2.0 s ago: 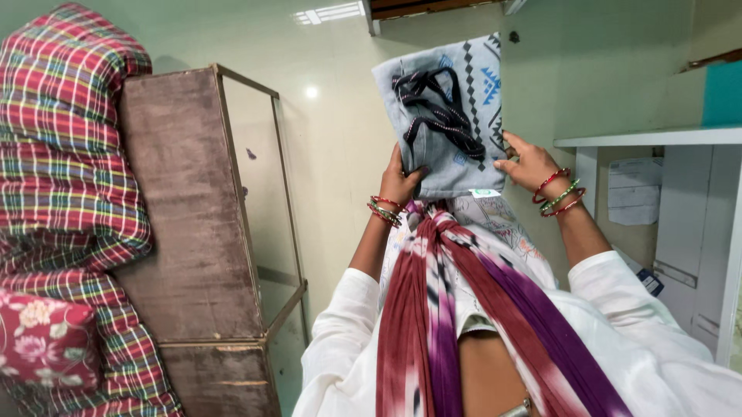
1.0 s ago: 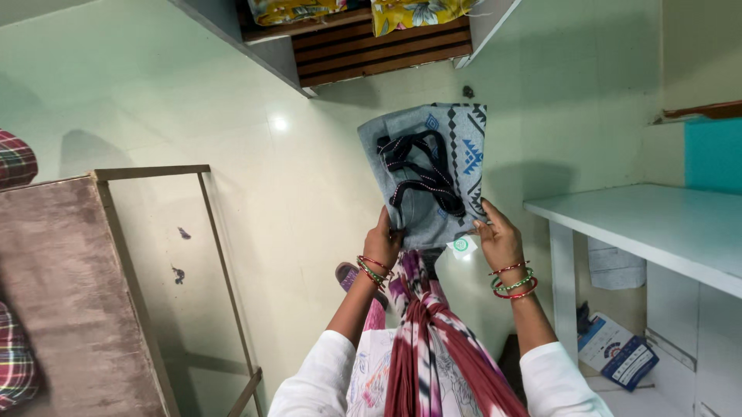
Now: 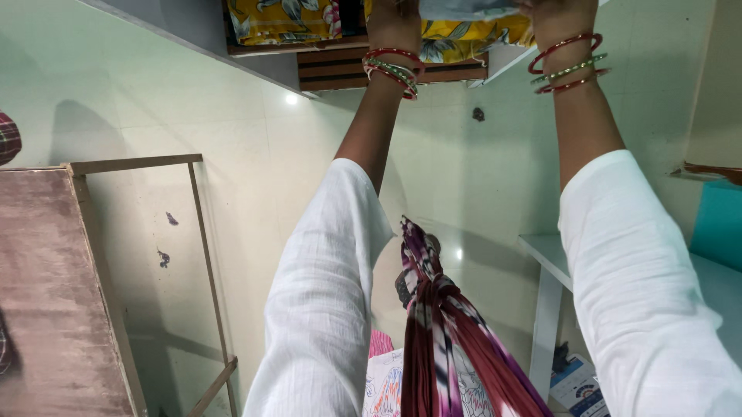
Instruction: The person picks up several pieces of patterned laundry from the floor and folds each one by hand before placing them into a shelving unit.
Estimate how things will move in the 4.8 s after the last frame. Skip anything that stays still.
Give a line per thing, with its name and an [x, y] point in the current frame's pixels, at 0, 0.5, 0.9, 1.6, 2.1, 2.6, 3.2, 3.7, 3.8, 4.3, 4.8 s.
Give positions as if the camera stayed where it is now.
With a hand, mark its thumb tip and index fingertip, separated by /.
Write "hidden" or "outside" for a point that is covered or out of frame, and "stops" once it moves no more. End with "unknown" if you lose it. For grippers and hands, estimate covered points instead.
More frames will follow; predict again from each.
grey patterned tote bag with black handles: [464, 8] outside stops
left hand: [417, 4]/outside [436, 141]/[420, 99] [379, 312]/[368, 286] [358, 383]/[369, 368] outside outside outside outside outside outside outside
right hand: outside [476, 143]/[494, 100] [446, 306]/[453, 286] outside outside outside outside outside outside outside outside

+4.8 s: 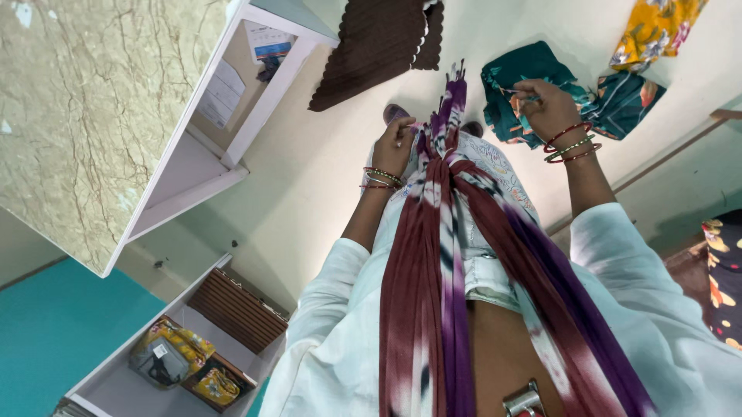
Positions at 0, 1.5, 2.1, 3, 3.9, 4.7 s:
brown quilted cloth with scalloped edge: [377, 44] [371, 66] [368, 32] outside outside outside
left hand: [412, 130]/[412, 118] [447, 48]/[427, 18] [415, 52]/[388, 29] outside outside outside
right hand: [521, 101]/[518, 84] [435, 39]/[430, 29] [415, 42]/[408, 33] outside outside outside

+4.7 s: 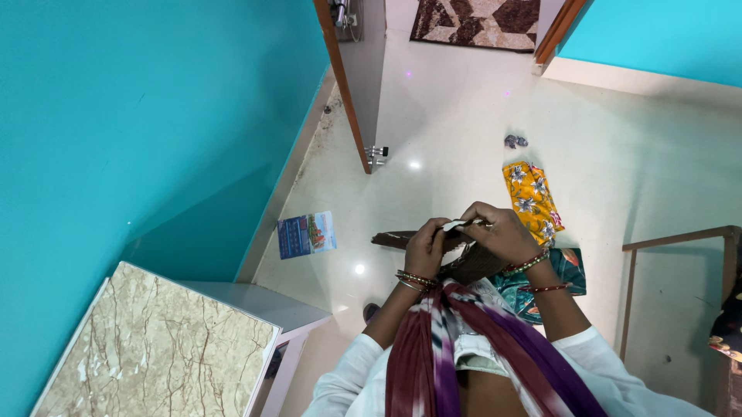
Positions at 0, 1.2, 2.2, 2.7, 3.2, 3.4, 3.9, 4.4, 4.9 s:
brown quilted cloth with scalloped edge: [454, 249] [425, 218] [435, 237] [428, 233] [432, 227] [451, 206] [408, 229] [435, 205] [386, 209]
left hand: [445, 229]/[448, 219] [413, 206]/[411, 201] [425, 217]/[421, 214] [427, 220]/[420, 219] [418, 222]/[401, 201] [393, 234]/[392, 221] [411, 211]/[410, 199] [386, 244]/[385, 229] [401, 212]/[401, 195]
right hand: [464, 227]/[465, 223] [437, 219]/[436, 198] [436, 225]/[438, 208] [426, 244]/[420, 196] [441, 199]/[434, 193] [471, 169]/[466, 166] [430, 219]/[412, 188] [452, 183]/[449, 175] [419, 229]/[404, 186]

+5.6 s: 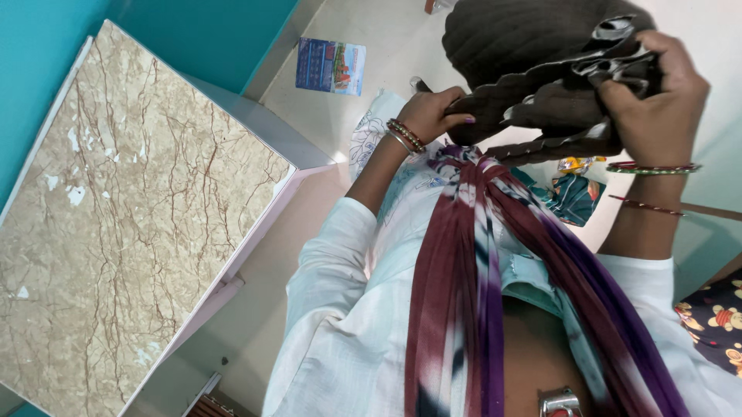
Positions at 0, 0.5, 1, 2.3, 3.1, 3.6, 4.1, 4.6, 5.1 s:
brown quilted cloth with scalloped edge: [545, 75] [518, 75] [406, 93] [424, 146] [398, 291] outside outside [307, 400] outside
left hand: [476, 119]/[465, 98] [435, 97]/[422, 105] [452, 85]/[444, 86] [376, 200]/[366, 204] [380, 334]/[370, 329] outside outside [278, 411]/outside outside
right hand: [605, 85]/[626, 53] [615, 51]/[628, 36] [472, 103]/[465, 74] [486, 85]/[488, 75] [382, 279]/[381, 268] outside [337, 416]/outside [327, 395]/[305, 400] outside

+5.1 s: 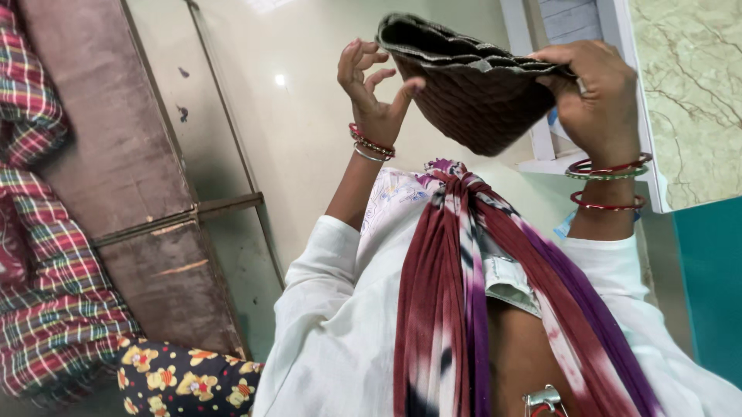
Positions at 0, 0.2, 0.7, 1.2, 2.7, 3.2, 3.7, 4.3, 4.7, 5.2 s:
brown quilted cloth with scalloped edge: [475, 90] [482, 129] [446, 38] outside outside outside outside outside outside outside
left hand: [425, 80]/[360, 37] [418, 138]/[369, 87] [359, 99]/[345, 73] [227, 34]/outside outside outside outside outside outside outside
right hand: [545, 80]/[540, 64] [534, 74]/[523, 68] outside outside outside outside outside outside outside outside

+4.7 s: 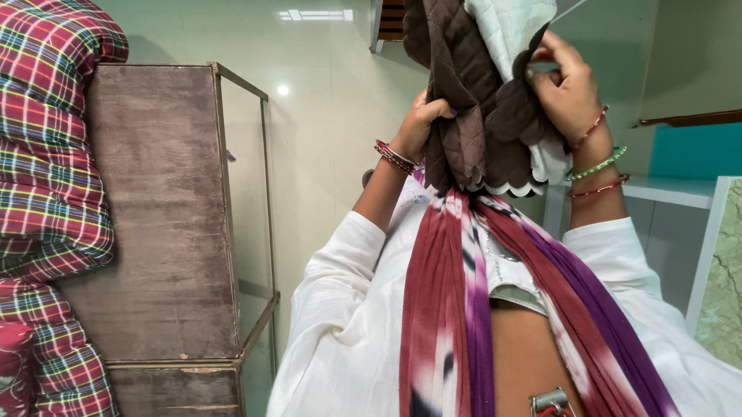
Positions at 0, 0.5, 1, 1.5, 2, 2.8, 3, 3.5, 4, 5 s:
brown quilted cloth with scalloped edge: [487, 98] [481, 102] [514, 95] [470, 107] [459, 118] [430, 103] [442, 98] [439, 100] [443, 107] [472, 103]
left hand: [446, 107]/[453, 92] [435, 111]/[441, 93] [422, 110]/[426, 93] [426, 105]/[434, 96] [428, 99]/[433, 90] [395, 90]/[414, 77] [387, 91]/[417, 80] [385, 94]/[412, 84] [419, 101]/[411, 83] [431, 157]/[419, 133]
right hand: [533, 72]/[537, 39] [531, 72]/[539, 49] [628, 43]/[625, 33] [493, 123]/[502, 52] [515, 95]/[496, 63] [466, 138]/[448, 135] [427, 174]/[435, 148] [436, 150]/[434, 138] [440, 176]/[427, 154] [502, 146]/[510, 121]

